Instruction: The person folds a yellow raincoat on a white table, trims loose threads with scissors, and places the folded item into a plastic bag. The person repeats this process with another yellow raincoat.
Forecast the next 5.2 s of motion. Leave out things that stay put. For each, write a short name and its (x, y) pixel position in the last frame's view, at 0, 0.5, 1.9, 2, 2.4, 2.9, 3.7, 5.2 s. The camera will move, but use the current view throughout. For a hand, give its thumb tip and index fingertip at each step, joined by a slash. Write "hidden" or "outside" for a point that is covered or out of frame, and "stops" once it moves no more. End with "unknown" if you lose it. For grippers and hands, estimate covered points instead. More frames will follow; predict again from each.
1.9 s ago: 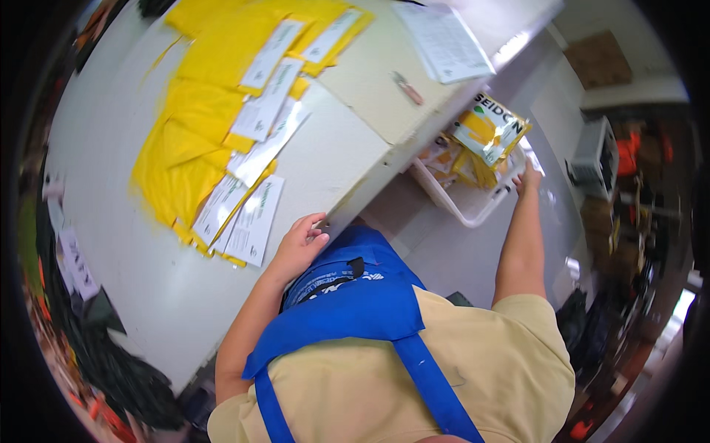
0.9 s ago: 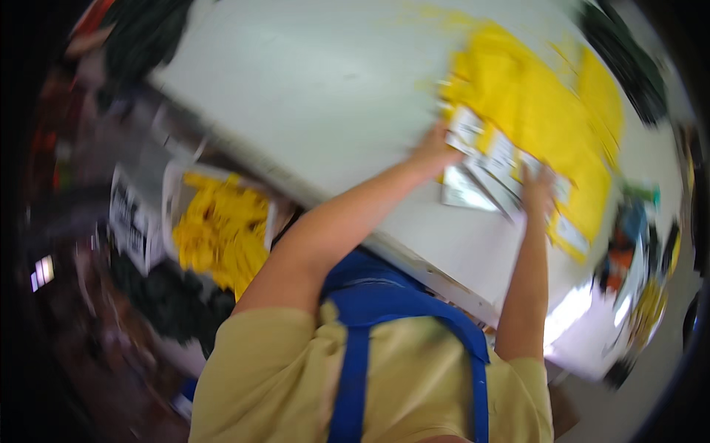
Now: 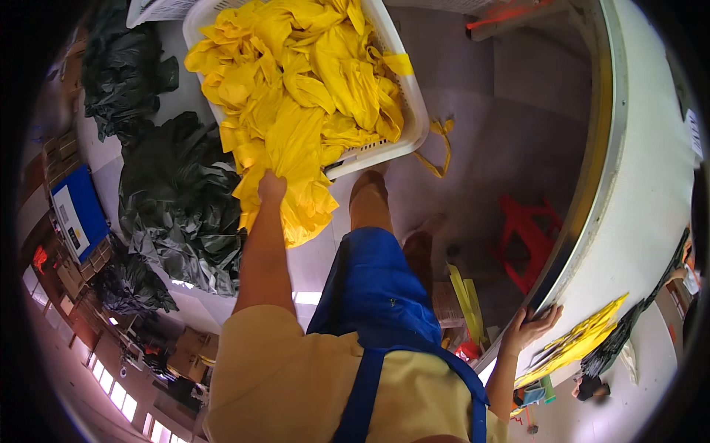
yellow raincoat: (291, 161) (237, 400) (615, 339) (616, 340) (631, 395) (622, 349) (632, 355) (621, 336)
left hand: (286, 179)/(273, 167) (158, 421)/(164, 400) (645, 261)/(644, 246) (651, 256)/(648, 243) (640, 400)/(642, 393) (602, 298)/(617, 287) (669, 283)/(681, 267) (604, 313)/(599, 310)
right hand: (528, 304)/(558, 303) (297, 428)/(246, 362) (550, 367)/(554, 354) (551, 370)/(551, 357) (579, 352)/(590, 349) (566, 362)/(578, 370) (556, 360)/(566, 358) (541, 340)/(561, 337)

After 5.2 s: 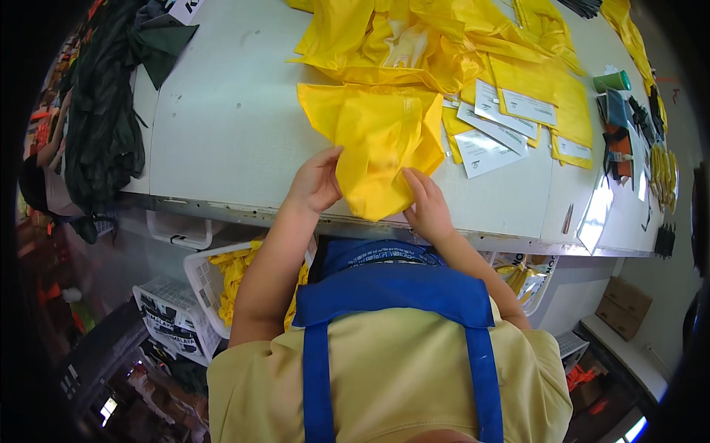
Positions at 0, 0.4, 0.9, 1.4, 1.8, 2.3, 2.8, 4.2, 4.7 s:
yellow raincoat: (383, 78) (397, 61) (402, 73) (397, 75) (407, 83) (422, 101) (419, 103) stops
left hand: (339, 150)/(355, 140) (379, 132)/(378, 107) (411, 144)/(411, 117) (406, 155)/(407, 127) (381, 166)/(388, 141) (349, 186)/(356, 177) (351, 153)/(337, 161) (413, 181)/(421, 149) (413, 195)/(429, 168)
right hand: (408, 202)/(404, 177) (445, 172)/(434, 153) (447, 138)/(415, 126) (424, 186)/(417, 155) (471, 166)/(476, 153) (510, 185)/(512, 179) (430, 217)/(434, 204) (473, 194)/(475, 171) (440, 212)/(428, 191)

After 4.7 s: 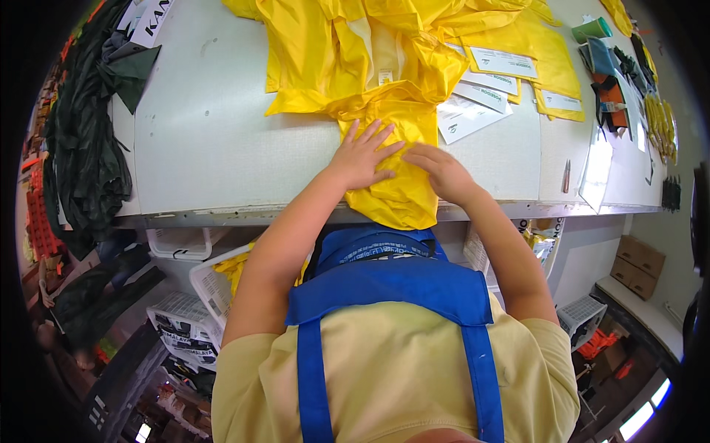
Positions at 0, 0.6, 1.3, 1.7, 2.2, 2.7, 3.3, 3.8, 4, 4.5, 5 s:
yellow raincoat: (377, 72) (371, 57) (374, 53) (369, 43) (365, 18) (351, 1) outside (349, 3) (363, 20) (369, 35) (371, 50)
left hand: (391, 171)/(403, 141) (374, 154)/(375, 144) (384, 164)/(377, 165) (389, 148)/(382, 144) (391, 135)/(385, 130) (377, 128)/(376, 120) (367, 111)/(369, 97) (364, 125)/(359, 117) (364, 122)/(358, 119) (421, 134)/(427, 122) (431, 145)/(422, 139)
right hand: (423, 185)/(407, 164) (412, 142)/(425, 142) (442, 118)/(447, 111) (403, 164)/(400, 156) (411, 141)/(408, 127) (418, 131)/(421, 122) (422, 122)/(426, 115) (427, 123)/(423, 116) (424, 117)/(422, 113) (449, 132)/(449, 117) (448, 129)/(444, 135)

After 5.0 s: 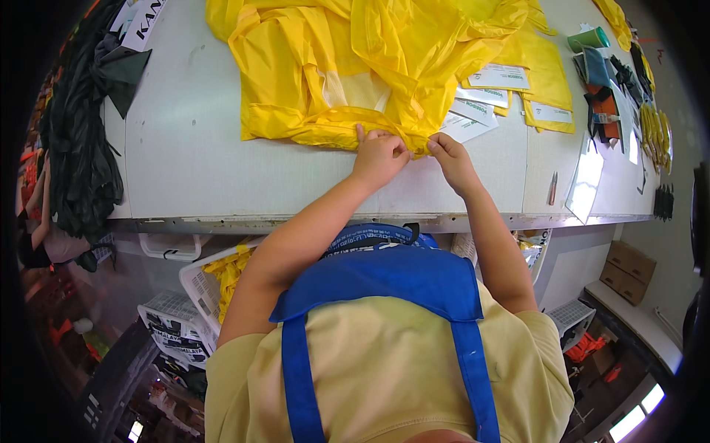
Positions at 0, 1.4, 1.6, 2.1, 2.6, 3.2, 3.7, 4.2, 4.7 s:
yellow raincoat: (355, 61) (362, 66) (359, 68) (363, 65) (364, 65) (366, 70) (377, 75) stops
small thread scissors: (552, 188) (552, 188) (552, 188) (552, 188) (552, 188) (552, 188) (559, 163) (455, 124) (450, 122)
left hand: (412, 158)/(403, 152) (376, 159)/(369, 149) (410, 159)/(401, 149) (409, 157)/(403, 154) (307, 147)/(302, 145) (424, 114)/(418, 106) (447, 91)/(439, 98) (445, 85)/(435, 94) (442, 90)/(433, 98)
right hand: (430, 143)/(426, 148) (435, 160)/(442, 156) (433, 158)/(439, 155) (434, 159)/(439, 154) (453, 161)/(459, 158) (506, 164)/(520, 153) (550, 174)/(547, 168) (451, 140)/(461, 116) (445, 140)/(452, 115)

